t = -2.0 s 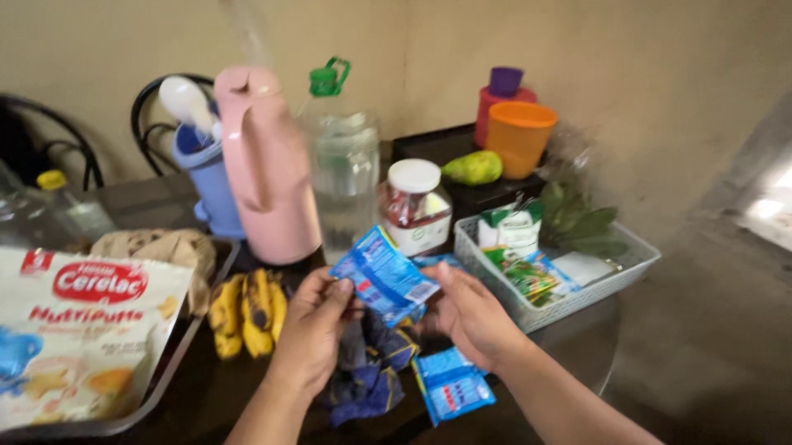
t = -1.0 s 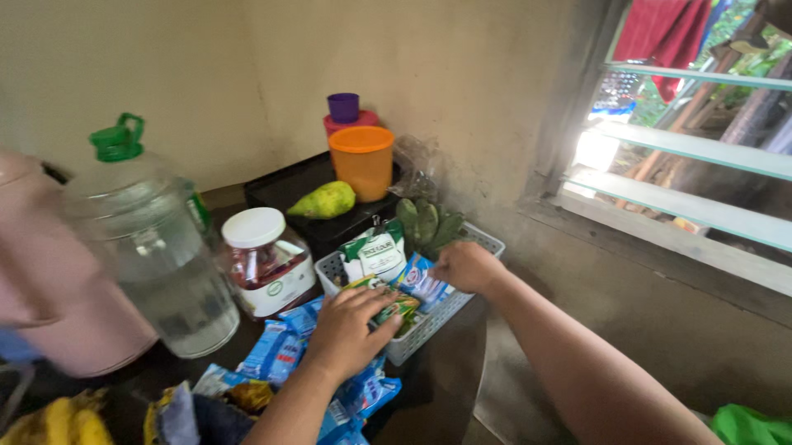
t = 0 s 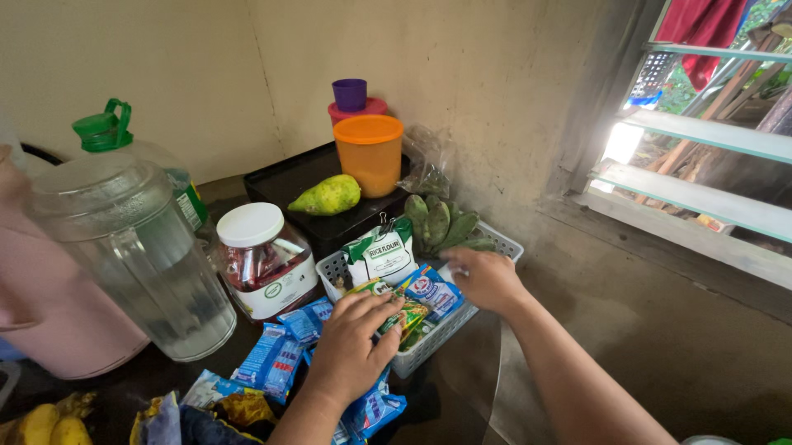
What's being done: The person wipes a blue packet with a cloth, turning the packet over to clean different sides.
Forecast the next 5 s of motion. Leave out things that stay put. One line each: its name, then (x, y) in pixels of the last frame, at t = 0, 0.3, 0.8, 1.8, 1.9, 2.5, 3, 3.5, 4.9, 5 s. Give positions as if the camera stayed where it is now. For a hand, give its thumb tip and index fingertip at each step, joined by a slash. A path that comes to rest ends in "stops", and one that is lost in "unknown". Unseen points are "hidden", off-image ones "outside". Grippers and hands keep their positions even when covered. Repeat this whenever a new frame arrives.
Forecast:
blue milk powder packet: (212, 389) (212, 389) (212, 389) (212, 389) (394, 313) (349, 307) (351, 307) (352, 307) (338, 307) (339, 302)
purple, black and yellow cloth: (198, 422) (198, 422) (198, 422) (439, 239) (453, 244) (446, 279) (353, 297) (421, 259) (374, 270) (382, 267)
left hand: (396, 328)/(398, 299) (398, 321)/(397, 285) (382, 287)/(372, 248) (358, 291)/(355, 281) (380, 304)/(370, 284) (360, 313)/(355, 295) (337, 298)/(369, 289) (307, 286)/(349, 258) (306, 296)/(339, 273) (302, 294)/(336, 269)
right hand: (457, 276)/(442, 252) (471, 245)/(472, 222) (483, 237)/(492, 215) (458, 234)/(444, 212) (478, 229)/(457, 218) (466, 281)/(472, 254) (349, 344)/(346, 300) (409, 271)/(423, 240) (362, 296)/(363, 260) (368, 288)/(374, 252)

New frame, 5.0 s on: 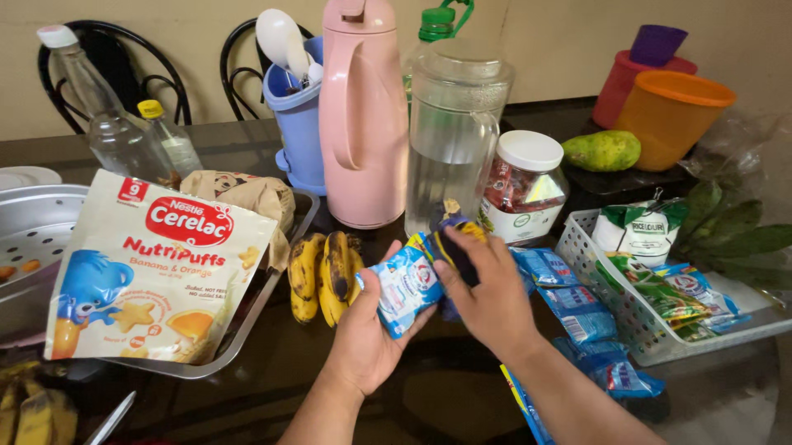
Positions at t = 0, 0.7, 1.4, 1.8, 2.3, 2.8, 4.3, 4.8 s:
blue milk powder packet: (407, 286) (392, 290) (401, 284) (410, 294) (390, 279) (382, 275) (380, 284) (392, 279)
purple, black and yellow cloth: (455, 251) (433, 256) (465, 256) (465, 256) (460, 253) (422, 327) (426, 291) (428, 297)
left hand: (361, 270)/(397, 248) (350, 266)/(383, 238) (395, 283)/(404, 265) (409, 287)/(417, 265) (376, 272)/(390, 259) (330, 266)/(368, 235) (346, 267)/(382, 239) (377, 274)/(417, 255)
right hand: (435, 272)/(446, 233) (414, 296)/(423, 245) (447, 275)/(446, 245) (452, 272)/(450, 241) (449, 286)/(441, 256) (426, 360)/(402, 313) (410, 317)/(424, 255) (413, 300)/(437, 249)

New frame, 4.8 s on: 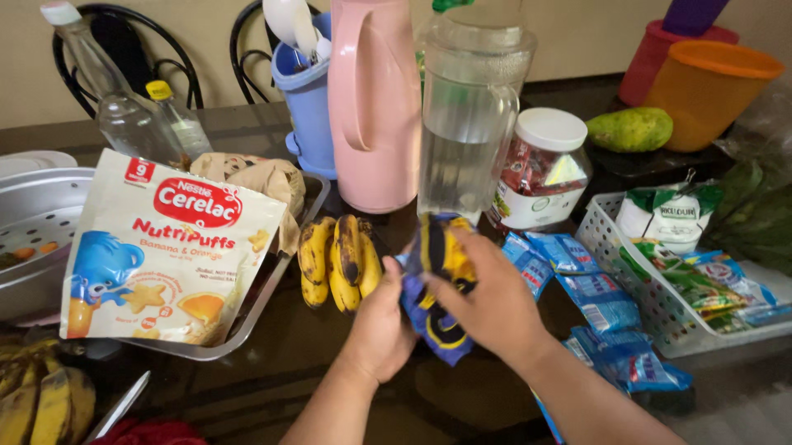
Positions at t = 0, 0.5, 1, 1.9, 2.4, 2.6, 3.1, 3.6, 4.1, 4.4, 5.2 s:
blue milk powder packet: (403, 263) (410, 249) (418, 233) (393, 276) (399, 294) (402, 302) (396, 238) (409, 265) (443, 240) (404, 257) (421, 271)
purple, black and yellow cloth: (441, 282) (445, 283) (417, 297) (440, 285) (427, 278) (442, 280) (415, 289) (462, 285) (485, 264) (472, 264) (491, 260)
left hand: (388, 258)/(429, 239) (392, 261)/(444, 256) (372, 253)/(413, 231) (394, 261)/(426, 253) (380, 260)/(433, 259) (392, 259)/(436, 253) (361, 252)/(417, 251) (371, 251)/(422, 249) (443, 283)/(417, 230) (382, 257)/(421, 250) (392, 257)/(423, 252)
right hand: (425, 285)/(451, 232) (429, 273)/(456, 231) (409, 318)/(425, 263) (432, 282)/(458, 235) (419, 312)/(429, 251) (430, 288)/(447, 240) (411, 325)/(413, 264) (463, 252)/(450, 236) (467, 254)/(500, 219) (490, 240)/(480, 221) (476, 244)/(493, 218)

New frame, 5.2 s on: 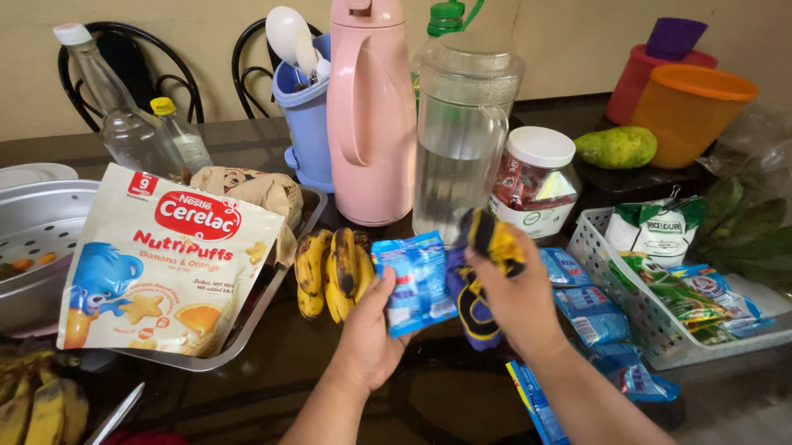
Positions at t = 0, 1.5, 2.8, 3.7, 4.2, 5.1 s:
blue milk powder packet: (415, 283) (384, 259) (388, 276) (382, 263) (421, 305) (401, 290)
purple, black and yellow cloth: (483, 272) (410, 312) (441, 297) (416, 288) (463, 273) (456, 295)
left hand: (385, 269)/(416, 264) (361, 260)/(387, 248) (356, 265)/(387, 254) (356, 268)/(404, 246) (381, 271)/(424, 255) (355, 260)/(394, 234)
right hand: (468, 256)/(484, 231) (411, 350)/(393, 316) (436, 321)/(431, 278) (401, 343)/(386, 294) (453, 282)/(457, 236) (439, 284)/(448, 251)

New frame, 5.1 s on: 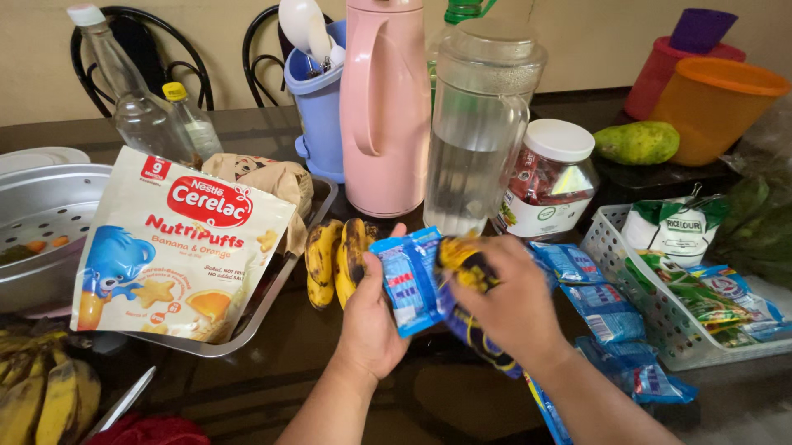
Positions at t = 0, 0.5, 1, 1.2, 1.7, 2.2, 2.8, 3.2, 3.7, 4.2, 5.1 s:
blue milk powder packet: (412, 281) (417, 286) (417, 295) (423, 293) (419, 295) (432, 293) (407, 261) (421, 324) (397, 258) (396, 268) (408, 275)
purple, black and yellow cloth: (468, 287) (468, 294) (460, 289) (477, 284) (465, 287) (487, 270) (429, 313) (443, 293) (422, 309) (462, 290) (464, 298)
left hand: (366, 249)/(406, 224) (407, 263)/(426, 250) (414, 266)/(432, 255) (411, 268)/(431, 247) (413, 270)/(432, 254) (411, 267)/(435, 250) (355, 250)/(406, 227) (389, 259)/(447, 255) (344, 255)/(387, 225) (377, 253)/(390, 236) (417, 266)/(417, 254)
right hand: (451, 276)/(461, 242) (445, 283)/(456, 253) (439, 288)/(451, 249) (456, 266)/(469, 235) (447, 269)/(460, 236) (474, 250)/(489, 216) (424, 330)/(406, 291) (435, 300)/(430, 253) (422, 328)/(408, 286) (440, 282)/(456, 247) (443, 273)/(447, 250)

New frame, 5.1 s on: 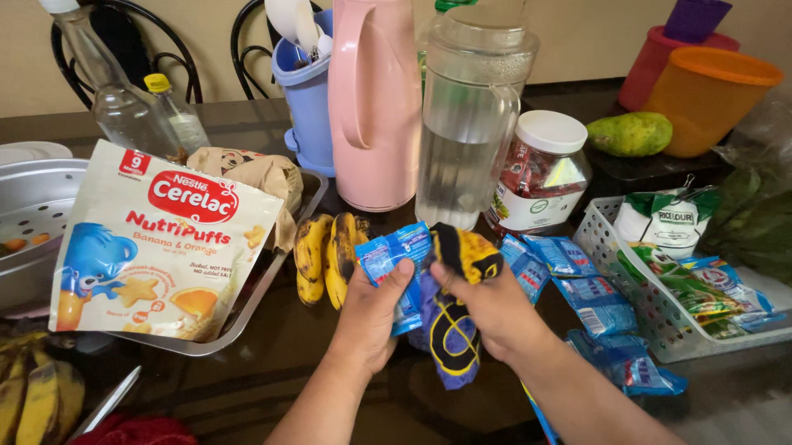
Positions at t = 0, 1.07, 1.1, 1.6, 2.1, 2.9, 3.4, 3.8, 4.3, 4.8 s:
blue milk powder packet: (398, 272) (422, 293) (422, 296) (436, 306) (434, 278) (433, 288) (427, 287) (424, 270) (427, 262) (411, 250)
purple, black and yellow cloth: (455, 294) (481, 262) (475, 265) (472, 279) (512, 246) (506, 254) (479, 268) (541, 238) (485, 258) (496, 241)
left hand: (407, 262)/(408, 250) (440, 294)/(436, 281) (442, 297)/(438, 282) (450, 311)/(434, 294) (414, 269)/(416, 254) (435, 283)/(428, 265) (435, 282)/(427, 262) (410, 268)/(401, 259) (435, 289)/(419, 258) (418, 275)/(402, 252)
right hand: (434, 269)/(438, 246) (482, 233)/(472, 224) (479, 234)/(472, 221) (435, 266)/(453, 240) (549, 210)/(495, 210) (488, 218)/(504, 211) (459, 255)/(467, 222) (524, 209)/(544, 197) (461, 253)/(480, 224) (528, 218)/(497, 212)

